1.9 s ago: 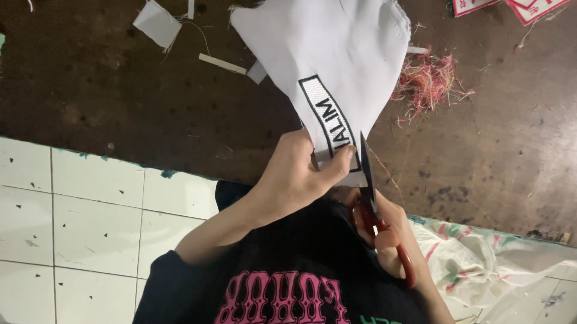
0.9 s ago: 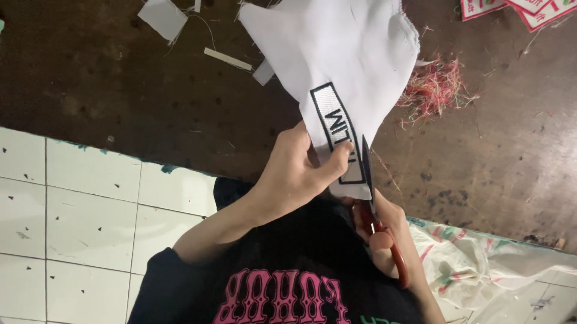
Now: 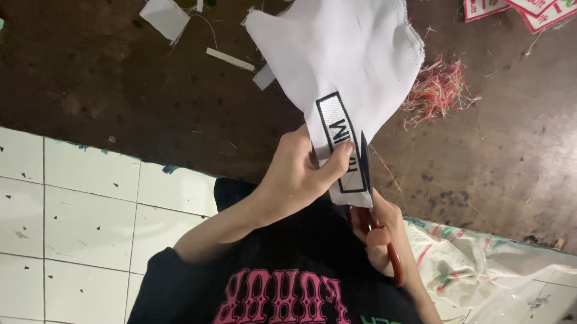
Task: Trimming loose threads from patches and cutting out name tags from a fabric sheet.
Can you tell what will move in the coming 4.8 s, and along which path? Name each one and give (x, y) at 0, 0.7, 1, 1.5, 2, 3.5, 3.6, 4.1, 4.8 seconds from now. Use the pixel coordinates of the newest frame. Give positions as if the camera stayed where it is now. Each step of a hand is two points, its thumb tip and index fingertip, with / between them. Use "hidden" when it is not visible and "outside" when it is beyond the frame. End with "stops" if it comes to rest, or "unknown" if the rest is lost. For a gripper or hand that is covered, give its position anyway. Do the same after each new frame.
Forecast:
HALIM name tag: (342, 142) (341, 144) (344, 152) (345, 155) (345, 154) (344, 159) (344, 162) (346, 168) (346, 173)
white fabric sheet: (343, 59) (340, 60) (339, 63) (339, 65) (337, 64) (331, 68) (332, 69) (332, 73) (335, 77)
left hand: (351, 150)/(335, 160) (348, 144)/(334, 149) (351, 154)/(342, 154) (351, 157)/(341, 158) (350, 155)/(341, 153) (348, 152)/(332, 166) (349, 155)/(332, 171) (350, 161)/(334, 172) (348, 156)/(326, 169)
right hand: (385, 233)/(363, 225) (392, 241)/(355, 232) (391, 245)/(356, 231) (386, 239)/(354, 230) (383, 247)/(346, 225) (387, 245)/(347, 228) (388, 246)/(346, 228) (383, 235)/(352, 224) (383, 236)/(342, 220)

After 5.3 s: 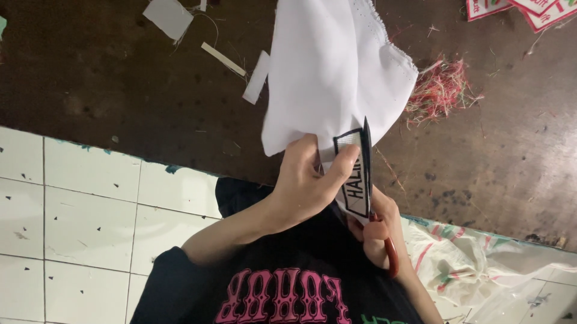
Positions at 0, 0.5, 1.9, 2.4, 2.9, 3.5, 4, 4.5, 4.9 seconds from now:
HALIM name tag: (352, 174) (354, 182) (315, 158) (316, 165) stops
white fabric sheet: (337, 77) (340, 82) (386, 70) (375, 79) (371, 81) (368, 83) (366, 82) (363, 83) (361, 82)
left hand: (357, 152)/(323, 174) (346, 156)/(355, 158) (346, 131)/(312, 146) (349, 142)/(340, 156) (345, 145)/(335, 157) (347, 149)/(336, 163) (344, 148)/(348, 151) (346, 152)/(342, 166) (342, 151)/(341, 156)
right hand: (387, 232)/(353, 220) (392, 232)/(344, 207) (408, 246)/(342, 206) (409, 235)/(349, 208) (407, 235)/(351, 211) (400, 243)/(341, 197) (398, 234)/(353, 213) (395, 234)/(346, 203) (376, 213)/(352, 211)

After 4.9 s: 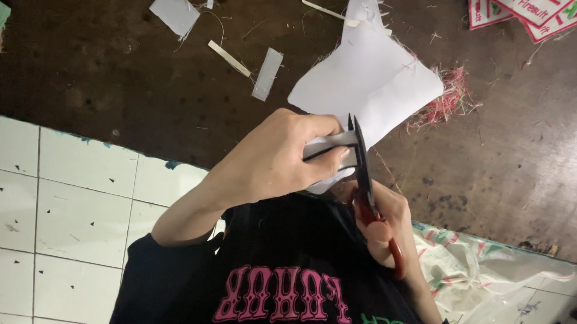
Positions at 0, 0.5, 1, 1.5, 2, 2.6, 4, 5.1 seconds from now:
HALIM name tag: (316, 167) (334, 119) (309, 116) (335, 98) (339, 105) (335, 110) (338, 128) (339, 135)
left hand: (344, 153)/(342, 159) (325, 153)/(338, 167) (341, 137)/(344, 143) (352, 139)/(341, 130) (354, 147)/(348, 133) (354, 148)/(349, 134) (357, 162)/(346, 163) (349, 151)/(343, 144)
right hand: (375, 216)/(351, 213) (388, 223)/(346, 207) (386, 224)/(341, 207) (399, 247)/(341, 197) (386, 240)/(344, 201) (382, 233)/(346, 205) (383, 241)/(361, 217) (377, 232)/(361, 220)

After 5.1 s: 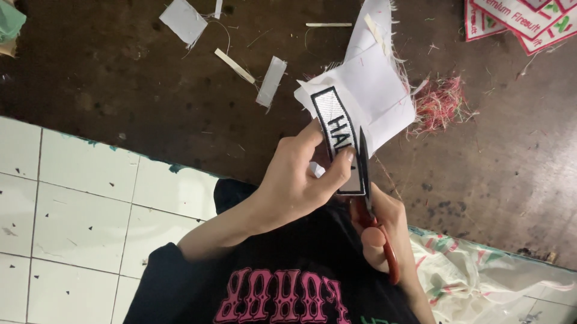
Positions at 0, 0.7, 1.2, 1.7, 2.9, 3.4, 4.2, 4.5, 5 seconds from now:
HALIM name tag: (341, 140) (347, 153) (349, 159) (347, 161) (340, 161) (345, 167) (344, 169) (343, 170) (344, 175)
left hand: (351, 155)/(345, 149) (351, 150)/(350, 142) (353, 157)/(352, 142) (351, 151)/(349, 138) (347, 149)/(351, 133) (348, 154)/(353, 138) (347, 156)/(347, 150) (346, 152)/(347, 152) (349, 158)/(347, 159)
right hand: (379, 234)/(362, 224) (383, 243)/(362, 227) (378, 240)/(359, 223) (374, 234)/(363, 224) (363, 236)/(354, 225) (374, 236)/(353, 229) stops

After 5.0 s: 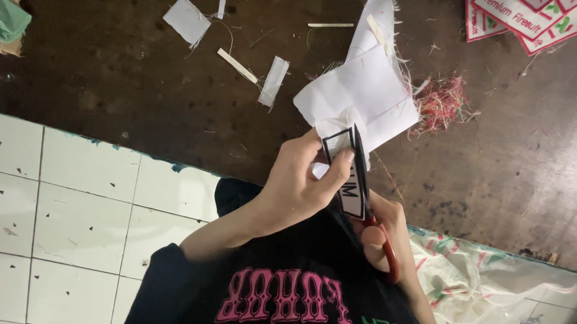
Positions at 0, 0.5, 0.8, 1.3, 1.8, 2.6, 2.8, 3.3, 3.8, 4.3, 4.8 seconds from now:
red-handled scissors: (368, 205) (365, 200) (366, 199) (368, 195) (375, 186) (370, 204) (369, 204) (368, 202) (363, 199) (360, 199) (357, 194)
HALIM name tag: (347, 174) (346, 173) (347, 181) (351, 185) (320, 141) (312, 136) (315, 144) (317, 148) (320, 155) stops
left hand: (352, 156)/(350, 157) (345, 145)/(352, 140) (348, 153)/(352, 152) (354, 157)/(359, 158) (338, 136)/(334, 144) (339, 128)/(320, 149) (341, 137)/(318, 153) (344, 142)/(321, 160) (346, 151)/(332, 159) (345, 152)/(326, 167) (346, 151)/(335, 165)
right hand: (377, 231)/(360, 228) (372, 227)/(362, 226) (377, 227)/(364, 224) (378, 228)/(360, 220) (379, 208)/(365, 226) (401, 242)/(365, 234) (406, 243)/(365, 234) (403, 242)/(359, 233) (379, 236)/(356, 224) (376, 235)/(362, 228) (375, 232)/(355, 222)

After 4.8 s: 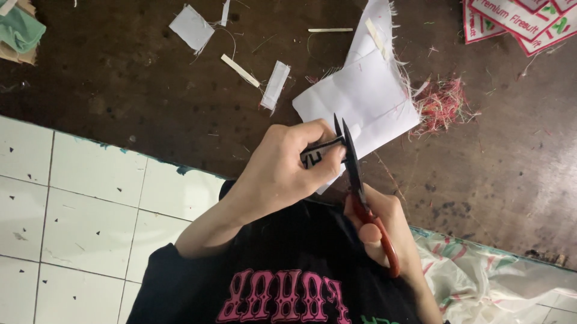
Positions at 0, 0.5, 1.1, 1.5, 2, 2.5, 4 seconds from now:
red-handled scissors: (358, 193) (361, 197) (382, 193) (392, 184) (413, 185) (456, 174) (388, 193)
HALIM name tag: (317, 156) (318, 159) (318, 147) (327, 155) (342, 166) (365, 178) (355, 166)
left hand: (346, 150)/(335, 164) (344, 158)/(334, 167) (337, 142)/(339, 148) (321, 127)/(325, 97) (335, 135)/(341, 113) (327, 167)/(348, 149) (361, 161)/(353, 153)
right hand: (374, 230)/(356, 222) (388, 239)/(350, 219) (413, 212)/(363, 224) (359, 203)/(340, 204) (368, 197)/(356, 188) (407, 180)/(391, 180) (367, 228)/(393, 197)

